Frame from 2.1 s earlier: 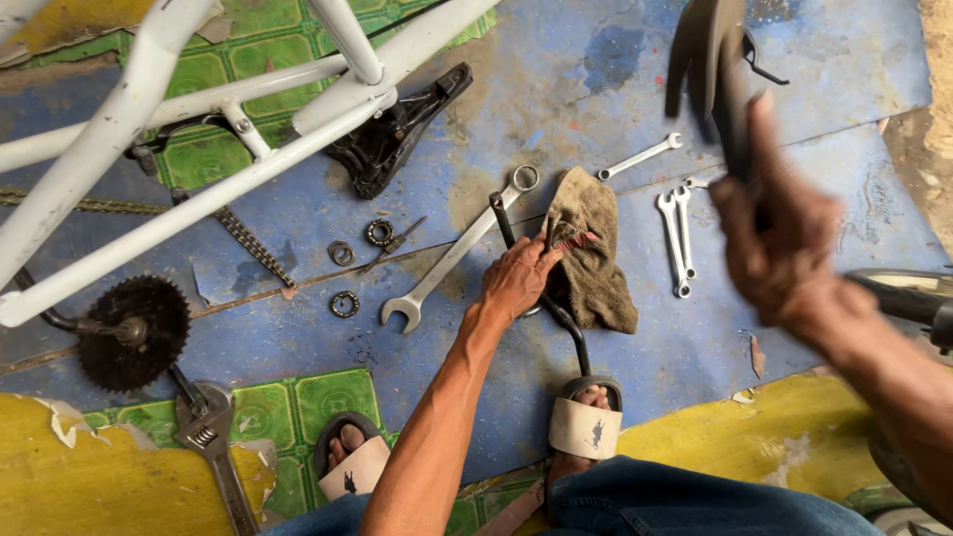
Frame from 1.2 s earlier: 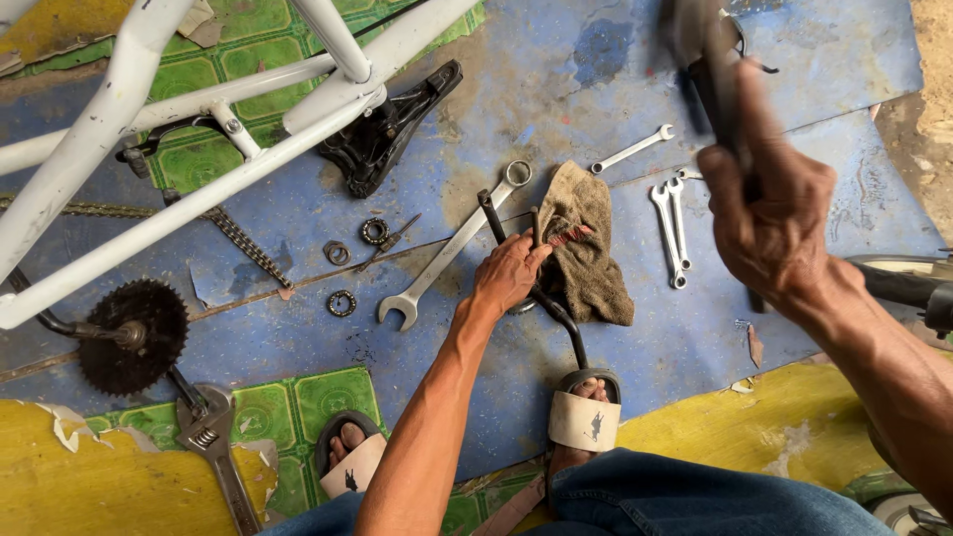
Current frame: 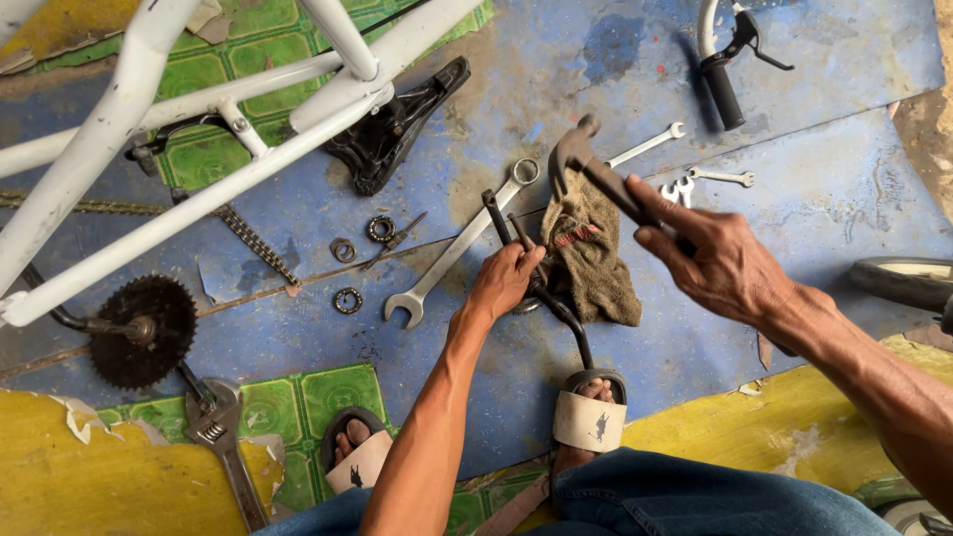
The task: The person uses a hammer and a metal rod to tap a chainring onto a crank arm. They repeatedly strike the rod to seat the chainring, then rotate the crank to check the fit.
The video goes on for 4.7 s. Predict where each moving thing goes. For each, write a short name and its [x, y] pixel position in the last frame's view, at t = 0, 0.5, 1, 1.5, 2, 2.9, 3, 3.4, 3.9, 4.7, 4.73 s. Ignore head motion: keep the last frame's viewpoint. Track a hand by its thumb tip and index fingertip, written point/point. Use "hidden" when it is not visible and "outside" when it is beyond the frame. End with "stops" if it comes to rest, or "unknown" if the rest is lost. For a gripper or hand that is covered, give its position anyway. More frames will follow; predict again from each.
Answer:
claw hammer: [637, 208] [622, 239] [590, 240] [558, 255] [544, 279] [664, 263] [657, 263] [636, 277] [638, 270] [635, 258] [624, 269]
thin metal rod: [526, 241] [494, 252] [495, 301] [510, 309] [515, 310] [552, 235] [548, 239] [540, 250] [536, 263] stops
black crank with small silver chainring: [535, 290] [531, 287] [531, 287] [531, 287] [531, 287] [522, 295] [521, 299] [512, 303] [518, 309] stops
left hand: [542, 247]/[531, 257] [499, 244]/[507, 258] [506, 293]/[515, 289] [519, 299]/[526, 293] [521, 300]/[531, 291] [554, 251]/[537, 251] [551, 254]/[541, 247] [539, 270]/[531, 270] [538, 279]/[533, 279] stops
right hand: [639, 239]/[632, 179] [621, 261]/[612, 206] [600, 266]/[582, 211] [571, 281]/[543, 233] [558, 309]/[506, 266] [655, 270]/[669, 226] [647, 273]/[660, 230] [623, 280]/[632, 237] [622, 279]/[620, 229] [637, 259]/[630, 211] [634, 267]/[627, 223]

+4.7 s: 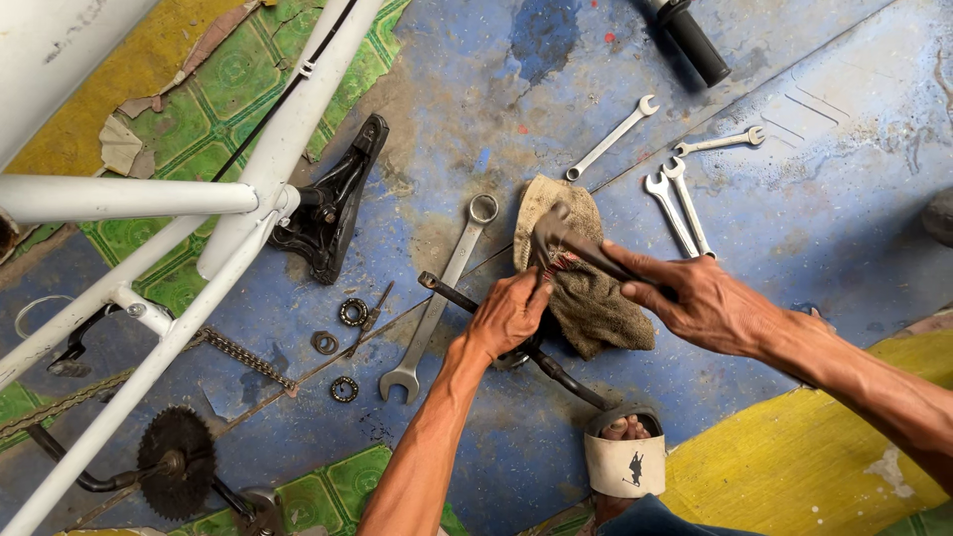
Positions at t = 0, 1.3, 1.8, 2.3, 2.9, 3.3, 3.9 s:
claw hammer: [625, 275] [690, 184] [633, 287] [667, 240] [642, 280] [646, 259] [641, 280]
right hand: [635, 271]/[617, 221] [679, 214]/[690, 146] [620, 297]/[596, 242] [649, 268]/[636, 216] [627, 285]/[604, 231] [637, 271]/[623, 226] [629, 285]/[607, 236]

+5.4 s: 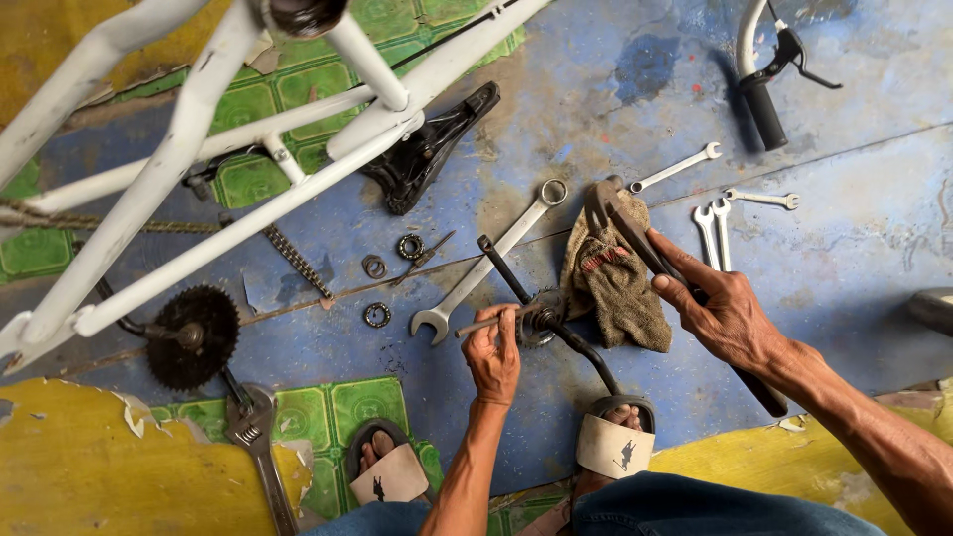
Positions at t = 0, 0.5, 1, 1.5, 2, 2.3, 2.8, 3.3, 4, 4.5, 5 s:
claw hammer: [673, 275] [615, 273] [581, 293] [645, 252] [592, 284] [607, 306] [625, 292] [599, 297] [631, 307] [612, 314] [648, 235]
thin metal rod: [491, 322] [526, 316] [545, 310] [547, 302] [545, 301] hidden hidden hidden hidden hidden [553, 291]
left hand: [510, 309]/[515, 307] [539, 308]/[544, 307] [558, 299]/[561, 300] [559, 294]/[564, 289] [560, 294]/[562, 289] [574, 292]/[574, 285] [583, 292]/[576, 280] [594, 285]/[581, 271] [582, 285]/[570, 272] [577, 291]/[575, 280] [550, 292]/[547, 298]
right hand: [655, 287]/[654, 231] [618, 297]/[596, 240] [587, 323]/[551, 265] [644, 273]/[619, 217] [619, 314]/[580, 264] [601, 331]/[541, 306] [636, 294]/[564, 289] [627, 322]/[559, 296] [641, 329]/[580, 299] [632, 348]/[595, 314] [667, 280]/[649, 220]

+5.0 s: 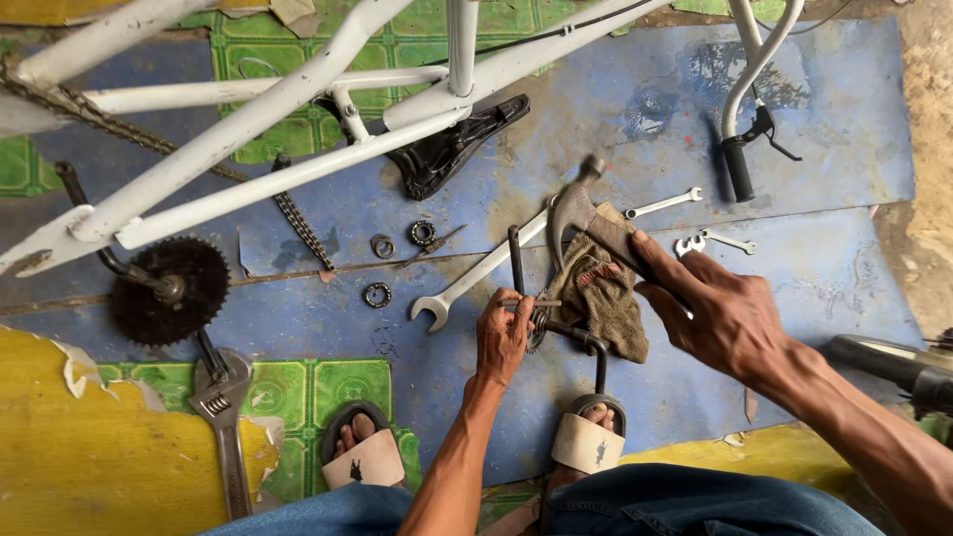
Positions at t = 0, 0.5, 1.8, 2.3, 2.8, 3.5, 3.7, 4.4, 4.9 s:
claw hammer: [643, 256] [693, 286] stops
thin metal rod: [532, 302] hidden [740, 328] stops
black crank with small silver chainring: [542, 320] [539, 323] [598, 268] [633, 286] [619, 304] [547, 269] [595, 256] [601, 247] [591, 245]
left hand: [529, 303]/[524, 309] [549, 275]/[534, 283] [560, 276]/[524, 294] [474, 240]/[462, 288] [539, 234]/[525, 286] [471, 164]/[478, 191] [514, 145]/[519, 167] [533, 185]/[547, 158] [515, 181]/[531, 160]
right hand: [652, 299]/[647, 243] [559, 302]/[562, 294] [572, 327]/[569, 301] [558, 346]/[572, 288] [592, 269]/[591, 256] [587, 286]/[578, 265] [647, 261]/[630, 225] [662, 241]/[629, 216] [651, 244]/[622, 218]

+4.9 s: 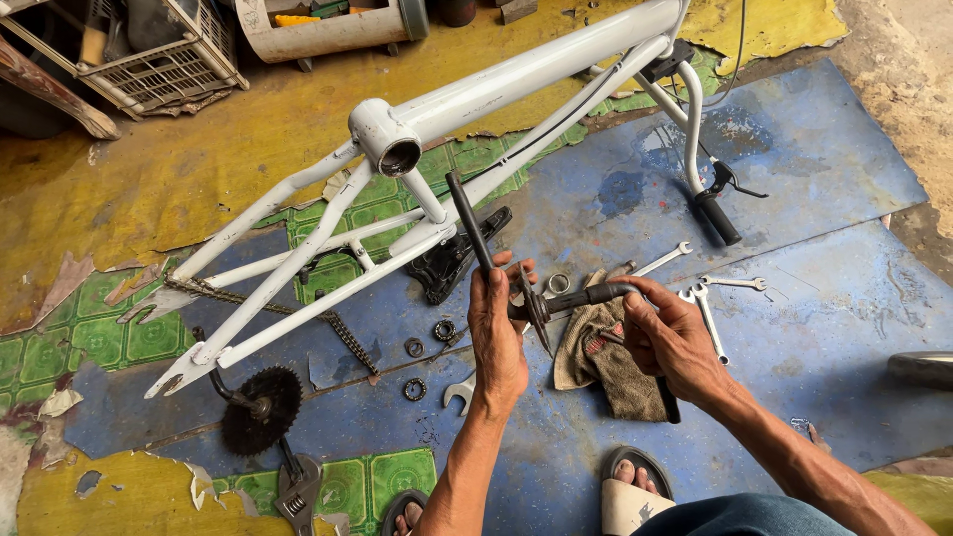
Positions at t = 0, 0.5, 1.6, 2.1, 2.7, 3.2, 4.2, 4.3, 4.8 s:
black crank with small silver chainring: [536, 308] [525, 316] [560, 336] [551, 345] [545, 352] [536, 372] [547, 325] [547, 324] [539, 323]
left hand: [495, 275]/[510, 257] [479, 284]/[499, 268] [547, 312]/[554, 287] [537, 332]/[564, 303] [529, 359]/[563, 328] [514, 403]/[558, 359] [513, 294]/[541, 282] [519, 291]/[540, 277] [508, 297]/[527, 283]
right hand: [635, 301]/[609, 285] [609, 323]/[595, 295] [642, 350]/[627, 347] [625, 391]/[618, 367] [599, 431]/[605, 406] [579, 462]/[589, 432] [640, 343]/[629, 361] [642, 328]/[630, 352] [627, 312]/[618, 342]

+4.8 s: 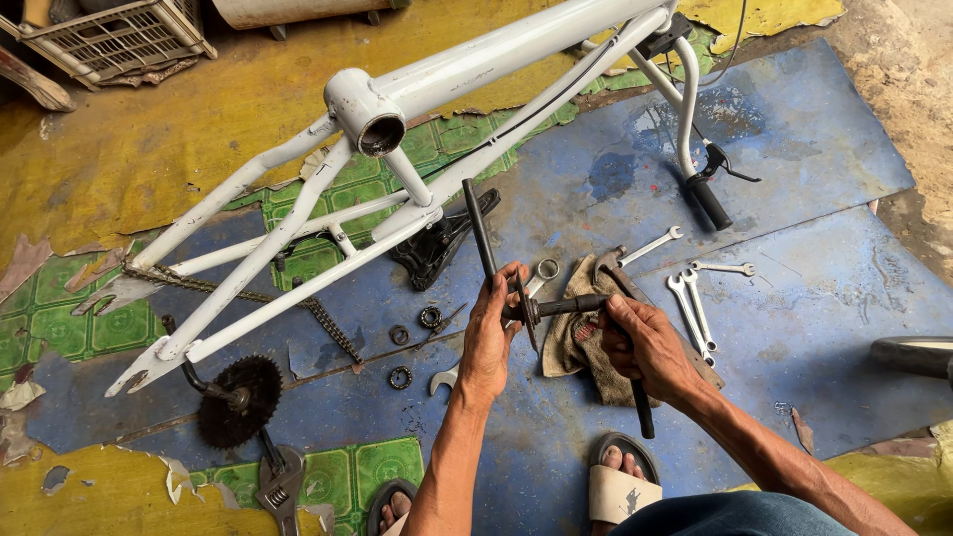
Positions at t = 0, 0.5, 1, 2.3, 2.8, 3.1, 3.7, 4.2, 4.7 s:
claw hammer: [651, 313] [651, 313] [651, 313] [648, 319] [656, 326] [663, 323] [654, 360] [670, 383] [708, 337]
thin metal rod: hidden hidden hidden [551, 351] [535, 338] [540, 335] [591, 337] [581, 347] [583, 346]
black crank with small silver chainring: [529, 310] [528, 314] [530, 328] [553, 379] stops
left hand: [496, 283]/[516, 268] [496, 285]/[520, 277] [506, 298]/[518, 317] [568, 352]/[561, 360] [547, 347]/[544, 350] [553, 346]/[547, 351] [591, 358]/[594, 359] [585, 365]/[591, 369] [585, 372]/[588, 370]
right hand: [617, 298]/[607, 328] [612, 303]/[606, 332] [591, 347]/[594, 360] [637, 357]/[638, 354] [652, 344]/[667, 327] [659, 332]/[674, 321] [654, 369]/[647, 357] [676, 398]/[675, 368] [710, 363]/[714, 330]

